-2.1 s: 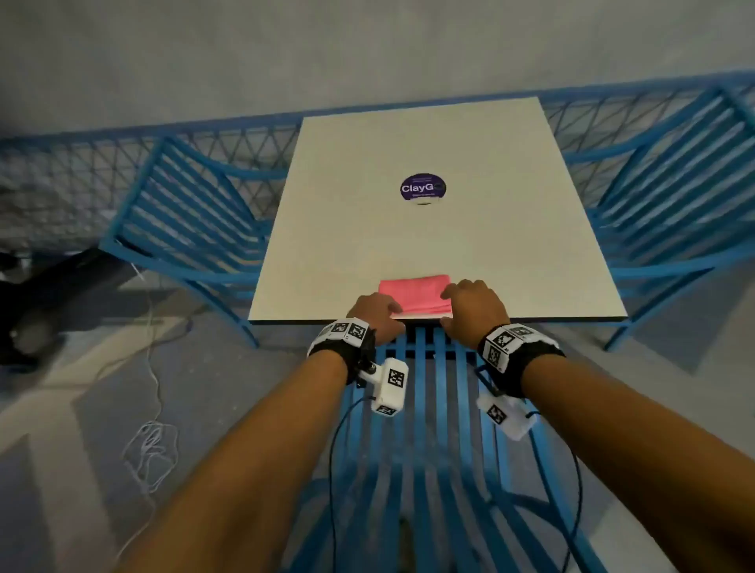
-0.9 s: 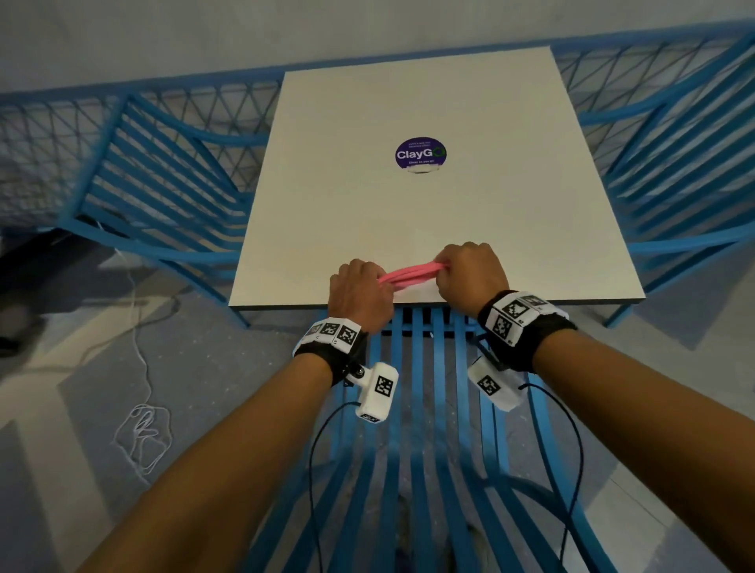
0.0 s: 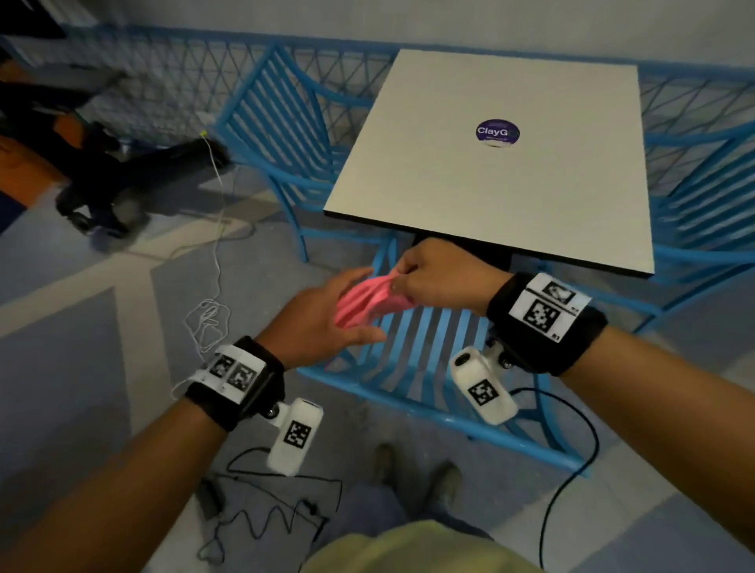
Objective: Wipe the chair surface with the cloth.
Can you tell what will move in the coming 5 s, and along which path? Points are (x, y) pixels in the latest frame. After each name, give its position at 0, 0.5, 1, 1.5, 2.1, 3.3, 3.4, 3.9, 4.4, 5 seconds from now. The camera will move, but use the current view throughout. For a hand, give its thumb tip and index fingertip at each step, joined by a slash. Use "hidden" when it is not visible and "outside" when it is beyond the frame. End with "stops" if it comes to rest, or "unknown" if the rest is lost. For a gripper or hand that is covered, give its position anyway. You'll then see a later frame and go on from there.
pink cloth: (370, 300) (328, 340) (357, 370) (405, 373) (370, 374) (421, 398) (415, 395) (272, 373) (351, 396) (287, 399)
left hand: (383, 333)/(373, 273) (316, 346)/(330, 344) (371, 376)/(368, 380) (404, 369)/(410, 380) (379, 379)/(376, 382) (443, 404)/(449, 416) (461, 409)/(467, 424) (291, 363)/(293, 348) (367, 381)/(377, 396) (302, 366)/(309, 357)
right hand: (394, 287)/(401, 297) (359, 334)/(370, 319) (398, 352)/(412, 340) (402, 339)/(416, 336) (419, 339)/(430, 342) (452, 372)/(466, 374) (447, 374)/(462, 373) (438, 360)/(452, 360) (413, 361)/(429, 357) (402, 360)/(419, 355)

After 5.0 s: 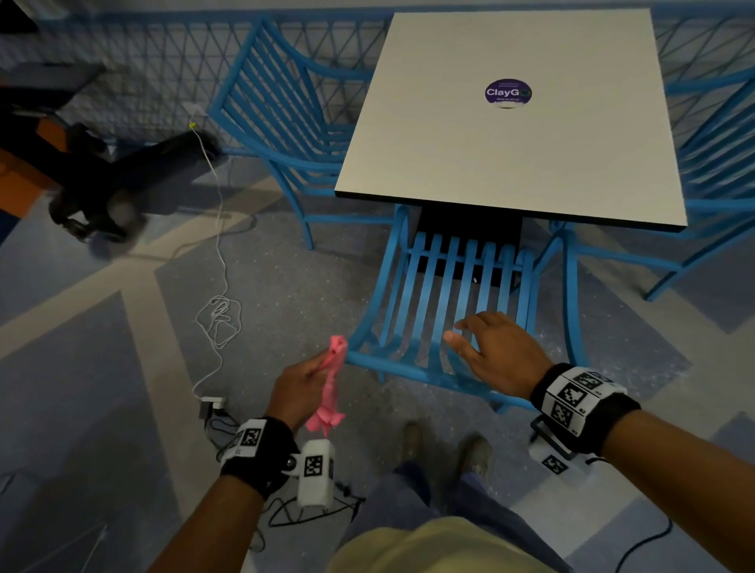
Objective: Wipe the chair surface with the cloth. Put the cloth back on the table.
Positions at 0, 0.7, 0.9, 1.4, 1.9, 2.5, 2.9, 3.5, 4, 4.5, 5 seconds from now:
pink cloth: (330, 385) (480, 414) (476, 405) (460, 407) (578, 434) (536, 423) (605, 440) (682, 477) (642, 451) (606, 410) (531, 294)
left hand: (341, 351)/(346, 341) (499, 392)/(501, 394) (492, 385)/(491, 394) (475, 366)/(473, 384) (599, 405)/(598, 420) (561, 392)/(558, 416) (633, 399)/(616, 434) (712, 462)/(713, 462) (636, 449)/(660, 440) (639, 398)/(619, 400) (522, 301)/(518, 282)
right hand: (448, 334)/(459, 328) (517, 356)/(526, 354) (541, 351)/(549, 351) (570, 377)/(580, 369) (623, 403)/(639, 392) (659, 397)/(667, 391) (677, 417)/(688, 409) (731, 408)/(734, 402) (692, 401)/(688, 399) (648, 398)/(642, 391) (565, 278)/(581, 291)

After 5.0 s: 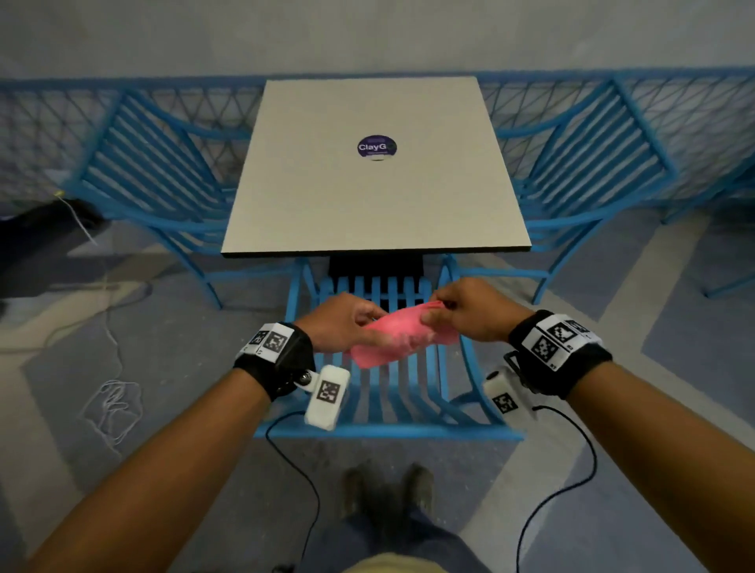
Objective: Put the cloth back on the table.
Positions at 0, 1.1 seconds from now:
pink cloth: (401, 334) (369, 217)
left hand: (394, 343)/(393, 324) (351, 221)/(349, 216)
right hand: (424, 316)/(440, 324) (392, 213)/(387, 214)

